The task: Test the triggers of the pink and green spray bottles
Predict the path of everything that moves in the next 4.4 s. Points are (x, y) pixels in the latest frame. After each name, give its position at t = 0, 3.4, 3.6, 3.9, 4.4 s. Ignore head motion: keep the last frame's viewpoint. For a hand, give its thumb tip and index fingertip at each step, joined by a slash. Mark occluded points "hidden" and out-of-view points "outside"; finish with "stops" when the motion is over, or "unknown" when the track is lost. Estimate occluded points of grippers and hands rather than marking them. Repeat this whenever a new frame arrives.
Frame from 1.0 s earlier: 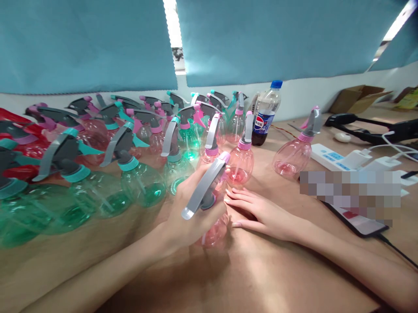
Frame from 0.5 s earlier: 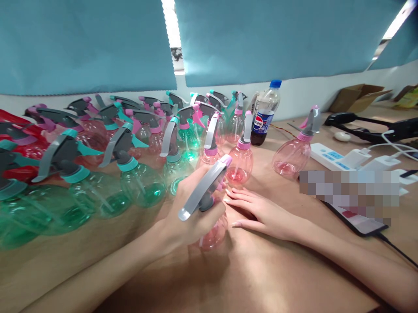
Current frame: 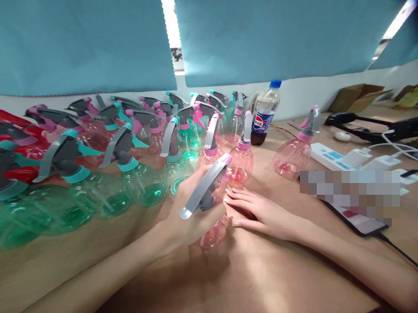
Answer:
pink spray bottle: (210, 212) (224, 205) (233, 205) (278, 191) (285, 163)
left hand: (217, 202)/(223, 191) (226, 190)/(230, 186) unknown
right hand: (235, 226)/(224, 202) (237, 240)/(229, 205) (244, 237)/(238, 199) (268, 221)/(269, 180) (281, 178)/(286, 154)

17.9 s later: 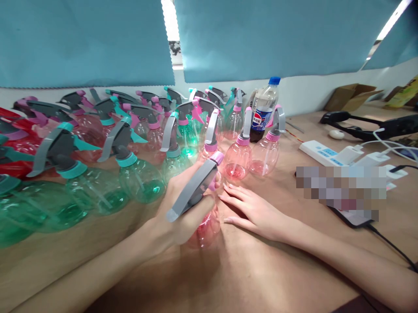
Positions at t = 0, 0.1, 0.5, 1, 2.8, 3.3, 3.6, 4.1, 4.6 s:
pink spray bottle: hidden hidden hidden (202, 210) hidden hidden hidden (207, 207) (257, 207)
right hand: (225, 222)/(220, 199) (225, 222)/(220, 199) (226, 220)/(220, 199) (226, 220)/(220, 199) (226, 221)/(219, 200) (226, 223)/(219, 199) (226, 223)/(220, 198) (233, 238)/(217, 202) (248, 239)/(250, 191)

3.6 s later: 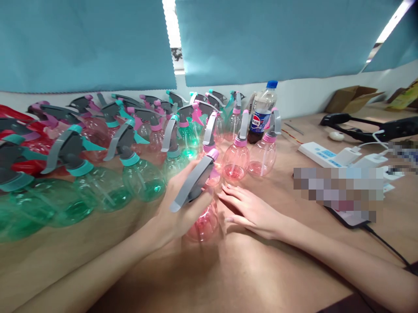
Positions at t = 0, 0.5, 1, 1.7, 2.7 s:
pink spray bottle: hidden (209, 210) (269, 211) (324, 148) (296, 145)
right hand: (224, 221)/(218, 198) (229, 234)/(215, 201) (243, 236)/(247, 190) (304, 165)/(316, 144) (290, 163)/(310, 137)

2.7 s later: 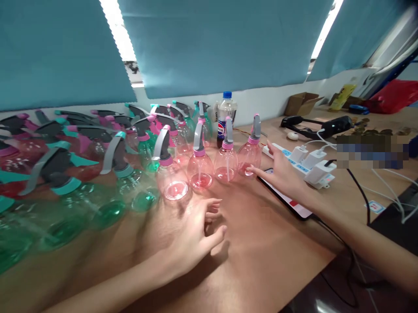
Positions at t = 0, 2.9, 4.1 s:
green spray bottle: hidden outside (153, 240)
left hand: (223, 228)/(221, 208) outside (154, 275)/(157, 233)

